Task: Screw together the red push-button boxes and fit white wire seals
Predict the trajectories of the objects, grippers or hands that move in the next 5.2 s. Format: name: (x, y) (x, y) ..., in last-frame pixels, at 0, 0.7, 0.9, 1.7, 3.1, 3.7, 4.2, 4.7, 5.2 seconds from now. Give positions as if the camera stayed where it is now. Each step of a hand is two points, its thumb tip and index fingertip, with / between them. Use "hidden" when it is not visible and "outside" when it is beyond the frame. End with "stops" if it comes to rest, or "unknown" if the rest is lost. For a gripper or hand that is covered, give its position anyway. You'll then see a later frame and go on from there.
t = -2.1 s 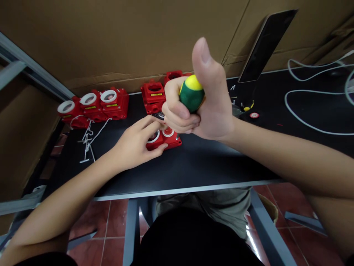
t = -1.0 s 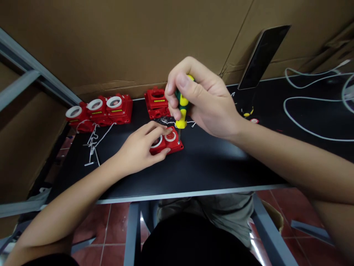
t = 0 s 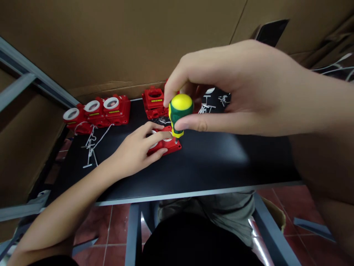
green and yellow screwdriver: (179, 116) (182, 112) (182, 112) (184, 110) (180, 111) (182, 117) (176, 113) (178, 117) (168, 120)
left hand: (163, 148)/(170, 139) (163, 147)/(171, 144) (162, 147)/(171, 144) (162, 147)/(170, 144) (163, 148)/(171, 142) (164, 149)/(167, 136) (182, 139)/(165, 130) (172, 136)/(174, 130) (157, 152)/(167, 131)
right hand: (168, 123)/(181, 119) (170, 125)/(182, 113) (172, 122)/(185, 112) (153, 113)/(187, 102) (180, 106)/(161, 105) (155, 132)/(192, 106) (147, 119)/(181, 111) unknown

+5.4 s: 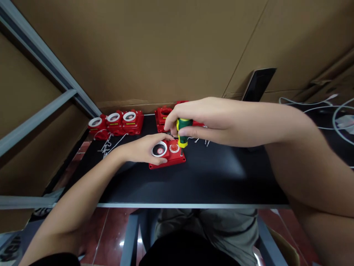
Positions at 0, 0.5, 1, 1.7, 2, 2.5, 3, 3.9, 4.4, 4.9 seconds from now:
green and yellow screwdriver: (183, 133) (186, 129) (190, 129) (188, 132) (188, 135) (184, 136) (187, 134) (186, 131) (185, 134) (185, 131)
right hand: (181, 133)/(171, 138) (168, 134)/(187, 127) (172, 138)/(189, 127) (173, 141)/(188, 130) (185, 136)/(190, 141) (183, 135)/(182, 140) (183, 137)/(184, 140) (187, 129)/(186, 131) (180, 141)/(179, 142) (176, 137)/(187, 132)

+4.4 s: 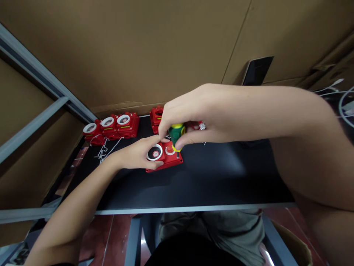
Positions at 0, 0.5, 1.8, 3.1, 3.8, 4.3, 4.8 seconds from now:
green and yellow screwdriver: (176, 136) (176, 132) (173, 139) (187, 152) (190, 154) stops
right hand: (170, 144)/(170, 145) (167, 140)/(179, 133) (176, 141)/(178, 141) (192, 156)/(195, 152) (220, 112)/(222, 119) (227, 114)/(221, 117) (222, 119)/(219, 120)

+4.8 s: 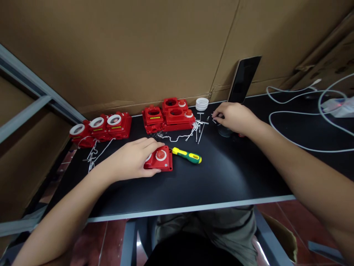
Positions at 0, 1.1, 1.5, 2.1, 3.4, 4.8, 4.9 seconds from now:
green and yellow screwdriver: (185, 154) (185, 154) (185, 154) (185, 154) (187, 154) (185, 109) (184, 110)
red push-button box with white rings: (157, 158) (170, 167) (170, 168) (171, 169) (168, 166) (167, 160) (167, 161)
small silver screw: (213, 119) (203, 121) (183, 152) (182, 155) (177, 148) stops
left hand: (157, 167)/(163, 146) (168, 178)/(173, 162) (168, 178)/(174, 162) (169, 179)/(171, 165) (167, 178)/(169, 163) (169, 170)/(168, 158) (169, 170)/(168, 158)
right hand: (215, 118)/(211, 119) (206, 121)/(206, 121) (184, 153)/(185, 154) (183, 156)/(185, 158) (196, 161)/(188, 155) (191, 66)/(191, 117) (193, 63)/(190, 117)

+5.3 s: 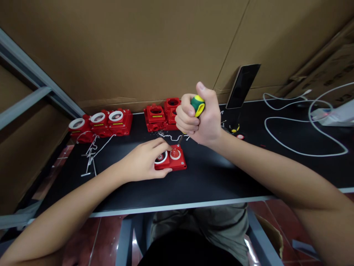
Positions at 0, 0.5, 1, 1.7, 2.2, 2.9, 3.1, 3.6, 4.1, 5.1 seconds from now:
green and yellow screwdriver: (195, 109) (189, 118) (177, 119) (177, 119) (181, 120) (180, 120) (179, 123) (180, 121) (177, 123) (180, 122)
right hand: (208, 65)/(195, 116) (206, 74)/(186, 128) (169, 81)/(169, 111) (171, 125)/(159, 118) (167, 126)/(168, 114) (164, 129)/(169, 119) (169, 126)/(157, 120) (176, 123)/(171, 123) (165, 131)/(168, 117) (180, 122)/(178, 115)

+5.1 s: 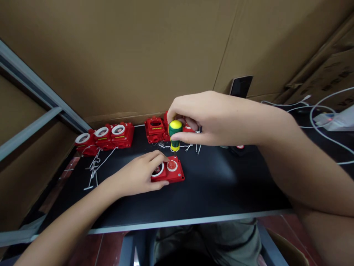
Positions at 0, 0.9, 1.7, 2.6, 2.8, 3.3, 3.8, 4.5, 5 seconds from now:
right hand: (175, 136)/(174, 129) (172, 138)/(159, 134) (172, 137)/(178, 131) (179, 135)/(162, 139) (181, 132)/(169, 137) (168, 137)/(175, 126) (160, 135)/(181, 127) (179, 144)/(170, 140) (172, 145)/(174, 136)

